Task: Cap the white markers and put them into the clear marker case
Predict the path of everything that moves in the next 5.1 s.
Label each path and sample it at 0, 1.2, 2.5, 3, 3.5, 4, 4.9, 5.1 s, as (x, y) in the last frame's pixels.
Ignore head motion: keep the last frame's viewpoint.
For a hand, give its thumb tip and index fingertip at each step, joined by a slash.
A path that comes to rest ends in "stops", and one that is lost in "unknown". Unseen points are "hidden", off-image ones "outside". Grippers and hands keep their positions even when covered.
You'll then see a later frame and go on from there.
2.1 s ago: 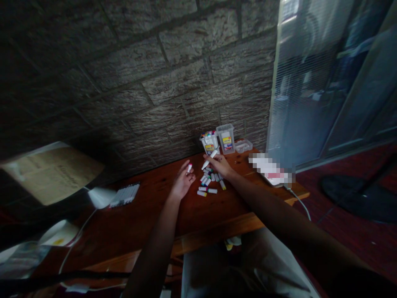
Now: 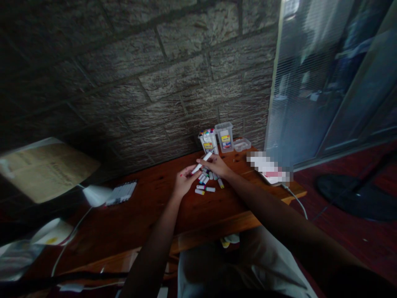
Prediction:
white marker: (205, 159) (210, 159) (205, 149) (199, 151) (201, 154) (201, 156) (201, 160) (200, 162)
right hand: (198, 161)/(201, 166) (198, 165)/(198, 164) (204, 155)/(202, 159) (203, 155)/(199, 154) (202, 157)/(201, 159) (200, 158)/(200, 160) (199, 160)/(199, 165) (199, 161)/(200, 167)

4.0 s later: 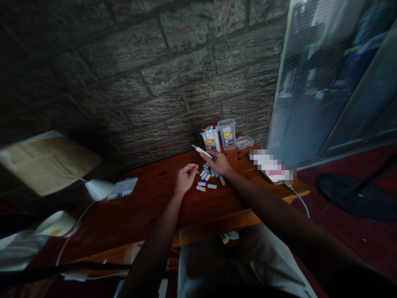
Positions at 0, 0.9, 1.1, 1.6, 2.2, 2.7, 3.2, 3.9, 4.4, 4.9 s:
white marker: (203, 152) (202, 156) (202, 158) (202, 158) (202, 158) (201, 159) (201, 158) (193, 159) (189, 162) (188, 163)
left hand: (198, 167)/(198, 167) (198, 166)/(198, 167) (198, 166)/(198, 167) (198, 167)/(199, 167) (198, 166)/(198, 165) (197, 165)/(198, 165) (198, 166)/(199, 165) (195, 164)/(197, 166) (187, 159)/(193, 168) (183, 160)/(190, 167)
right hand: (202, 155)/(201, 156) (201, 156)/(200, 161) (200, 158)/(201, 163) (200, 157)/(202, 164) (200, 157)/(203, 165) (199, 158)/(200, 163) (199, 159)/(203, 165) (198, 164)/(194, 160) (197, 168)/(197, 160) (197, 168)/(196, 162)

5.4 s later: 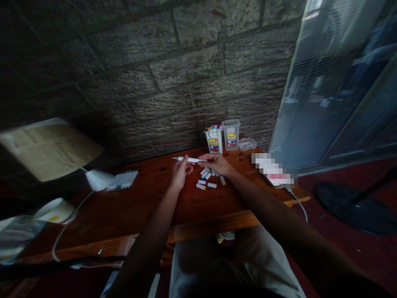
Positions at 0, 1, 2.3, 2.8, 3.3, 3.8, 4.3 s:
white marker: (189, 160) (195, 160) (205, 154) (203, 158) (207, 151) (207, 151) (204, 155)
left hand: (189, 156)/(192, 162) (197, 162)/(198, 157) (193, 158)/(195, 161) (193, 158)/(196, 161) (193, 158)/(195, 161) (194, 158)/(196, 162) (196, 159)/(197, 162)
right hand: (200, 164)/(198, 160) (200, 162)/(198, 158) (202, 156)/(200, 158) (201, 157)/(201, 162) (205, 152)/(206, 159) (205, 153)/(203, 157) (202, 157)/(202, 163)

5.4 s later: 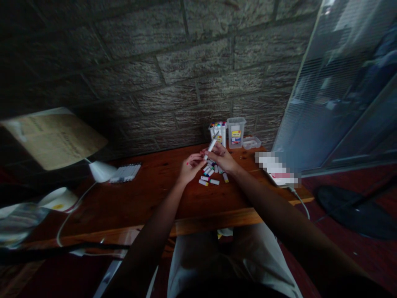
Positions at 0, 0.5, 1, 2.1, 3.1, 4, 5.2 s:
right hand: (207, 154)/(210, 148) (206, 154)/(207, 151) (205, 155)/(207, 153) (206, 156)/(206, 152) (206, 153)/(206, 154) (205, 156)/(207, 156) (207, 153)/(208, 149)

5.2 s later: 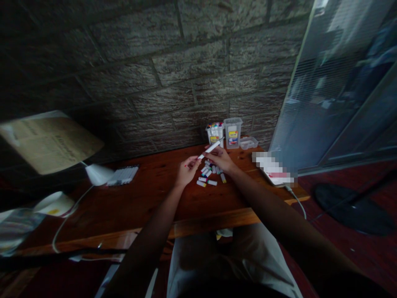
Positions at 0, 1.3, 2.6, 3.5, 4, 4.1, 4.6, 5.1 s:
white marker: (212, 147) (206, 144) (203, 152) (201, 155) (200, 157) (199, 157) (199, 157) (195, 155)
left hand: (201, 161)/(200, 157) (199, 159)/(201, 162) (199, 160)/(201, 164) (195, 156)/(199, 162) (196, 157)/(198, 163) (195, 157)/(198, 164) (195, 157)/(199, 166) (190, 152)/(195, 156)
right hand: (203, 154)/(205, 149) (207, 149)/(206, 148) (204, 151)/(205, 159) (201, 156)/(199, 157) (201, 158)/(199, 159) (201, 158)/(199, 160) (200, 158)/(200, 160) (201, 158)/(200, 154)

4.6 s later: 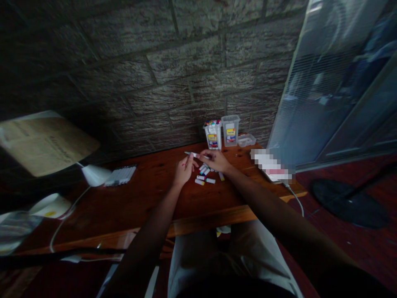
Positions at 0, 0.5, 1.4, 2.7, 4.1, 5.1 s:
left hand: (193, 155)/(197, 165) (188, 150)/(194, 154) (185, 149)/(186, 154) (184, 152)/(188, 151) (190, 152)/(193, 153) (196, 157)/(198, 153)
right hand: (198, 156)/(198, 158) (199, 156)/(198, 153) (201, 157)/(202, 150) (200, 150)/(200, 152) (199, 155)/(199, 159) (198, 159)/(198, 157)

